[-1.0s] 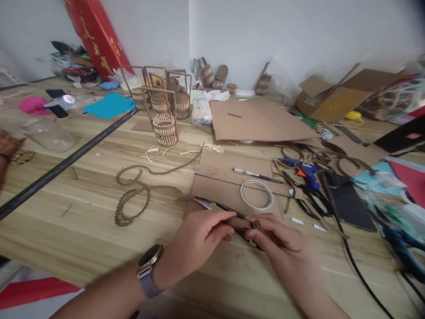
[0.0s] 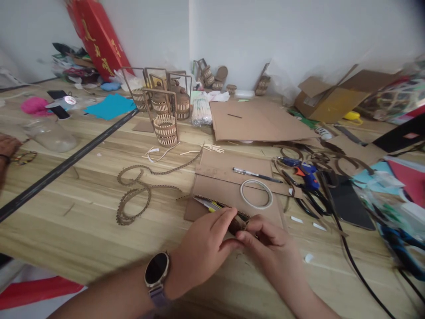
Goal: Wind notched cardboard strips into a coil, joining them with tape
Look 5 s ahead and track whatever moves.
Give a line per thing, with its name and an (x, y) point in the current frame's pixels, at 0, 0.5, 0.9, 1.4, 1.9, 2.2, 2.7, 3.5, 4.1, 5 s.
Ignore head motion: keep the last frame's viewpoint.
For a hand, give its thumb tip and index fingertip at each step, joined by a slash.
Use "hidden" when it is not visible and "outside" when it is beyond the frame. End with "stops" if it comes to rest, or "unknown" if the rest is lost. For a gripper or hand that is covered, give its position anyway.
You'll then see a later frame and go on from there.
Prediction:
rolled cardboard coil: (238, 225) (235, 235) (232, 237) (231, 235) (231, 238) (232, 243) (228, 227) (232, 236) (234, 242) (233, 227)
white tape roll: (256, 194) (256, 194) (256, 194) (256, 193) (235, 201) (237, 204) (227, 192) (228, 198) (232, 200) (256, 191)
small piece of white tape: hidden hidden hidden hidden hidden hidden (248, 209) (272, 198) (291, 189) (250, 221)
left hand: (235, 237)/(240, 214) (245, 250)/(244, 222) (242, 254)/(243, 230) (237, 251)/(241, 227) (236, 255)/(239, 226) (238, 263)/(241, 230) (234, 241)/(234, 216) (232, 247)/(237, 223) (243, 254)/(244, 228) (236, 239)/(244, 218)
right hand: (235, 229)/(245, 242) (237, 245)/(238, 237) (236, 244)/(238, 247) (259, 205)/(255, 200) (253, 212)/(244, 213) (251, 213)/(252, 196) (257, 212)/(258, 209) (251, 209)/(247, 213) (288, 194)/(283, 196) (258, 221)/(251, 218)

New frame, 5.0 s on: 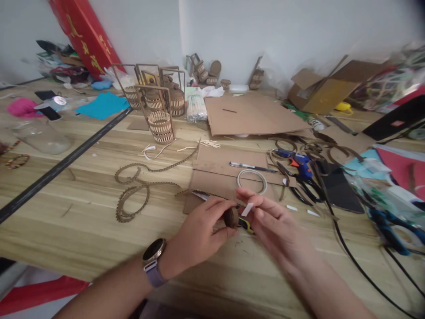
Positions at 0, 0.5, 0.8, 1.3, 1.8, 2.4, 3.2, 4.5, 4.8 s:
small piece of white tape: (247, 210) (241, 215) (242, 216) (242, 217) (242, 215) (239, 214) (237, 215) stops
left hand: (235, 228)/(241, 208) (238, 229)/(243, 205) (241, 232)/(244, 208) (243, 234)/(245, 208) (239, 233)/(244, 208) (239, 232)/(243, 210) (230, 227)/(239, 203) (224, 218)/(239, 208) (225, 219)/(237, 207)
right hand: (254, 209)/(247, 208) (244, 215)/(241, 212) (244, 217)/(243, 213) (243, 218)/(243, 215) (241, 219)/(243, 216) (237, 218)/(239, 216) (236, 223)/(234, 219) (238, 216)/(236, 220) (240, 216)/(234, 221)

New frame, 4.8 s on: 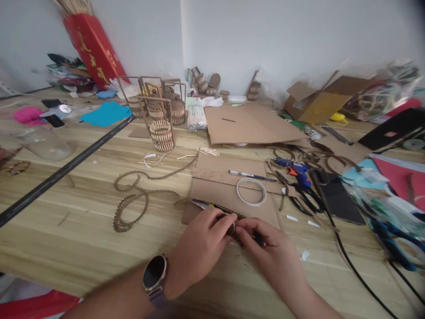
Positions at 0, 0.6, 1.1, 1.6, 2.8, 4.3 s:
left hand: (224, 230)/(236, 218) (222, 234)/(235, 219) (223, 234)/(234, 220) (223, 233)/(234, 220) (223, 235)/(232, 222) (223, 241)/(235, 225)
right hand: (238, 227)/(233, 232) (237, 227)/(232, 231) (238, 228)/(231, 233) (238, 227)/(232, 233) (237, 230)/(233, 236) (263, 214)/(259, 219)

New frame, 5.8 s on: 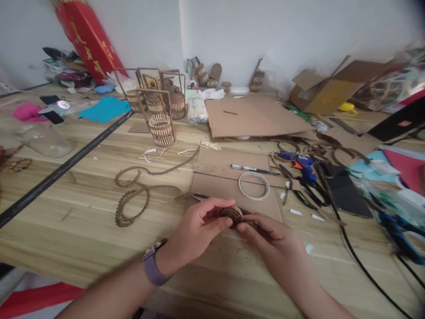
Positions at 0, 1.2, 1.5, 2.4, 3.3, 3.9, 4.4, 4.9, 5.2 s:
rolled cardboard coil: (232, 215) (234, 231) (234, 240) (235, 227) (236, 218) (212, 194) (208, 191) (167, 197) (126, 180)
left hand: (234, 221)/(235, 204) (238, 237)/(233, 217) (236, 248)/(240, 224) (238, 237)/(236, 226) (241, 233)/(232, 211) (218, 200)/(217, 194) (214, 196)/(211, 190) (175, 199)/(172, 196) (141, 179)/(136, 182)
right hand: (238, 222)/(234, 224) (251, 230)/(247, 236) (239, 238)/(252, 244) (241, 232)/(247, 241) (237, 227)/(240, 230) unknown

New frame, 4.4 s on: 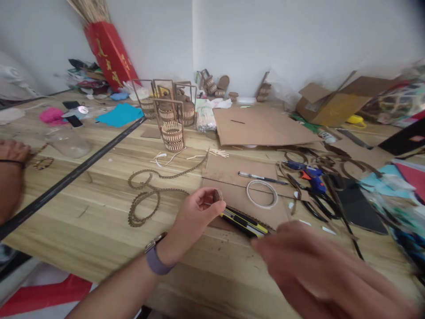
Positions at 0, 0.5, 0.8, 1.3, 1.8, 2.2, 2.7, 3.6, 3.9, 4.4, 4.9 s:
rolled cardboard coil: (217, 197) (178, 201) (139, 182) (143, 159) (271, 254) (273, 281) (258, 257) (249, 227) stops
notched cardboard strip: (137, 173) (137, 173) (139, 173) (140, 139) (318, 240) (312, 248) (296, 238) (324, 281) (321, 283) (311, 283) (311, 284)
left hand: (223, 202)/(220, 196) (185, 203)/(182, 200) (153, 182)/(147, 185) (156, 162)/(148, 162) (281, 278)/(285, 244) outside/(290, 267) (271, 285)/(271, 245) (260, 239)/(255, 219) (254, 241)/(253, 217) (252, 242)/(256, 217) (253, 243)/(257, 218)

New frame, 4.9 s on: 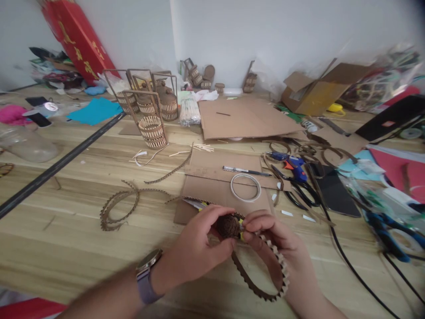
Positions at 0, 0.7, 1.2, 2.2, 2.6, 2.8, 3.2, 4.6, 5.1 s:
rolled cardboard coil: (228, 227) (229, 227) (229, 228) (229, 233) (233, 238) (228, 230) (228, 227) (230, 234) (235, 227)
notched cardboard strip: (284, 284) (285, 281) (283, 282) (276, 280) (303, 259) (302, 261) (298, 270) (296, 264) (299, 263)
left hand: (233, 241)/(238, 214) (232, 241)/(237, 214) (239, 245)/(239, 217) (234, 242)/(240, 221) (233, 247)/(245, 228) (228, 239)/(234, 211) (227, 235)/(234, 208) (240, 250)/(236, 221) (237, 249)/(238, 209)
right hand: (242, 232)/(248, 234) (241, 232)/(245, 231) (241, 231)/(246, 232) (239, 237)/(244, 236) (242, 226)/(243, 235) (243, 227)/(238, 230) (235, 234)/(231, 237) (241, 229)/(248, 252) (241, 225)/(242, 247)

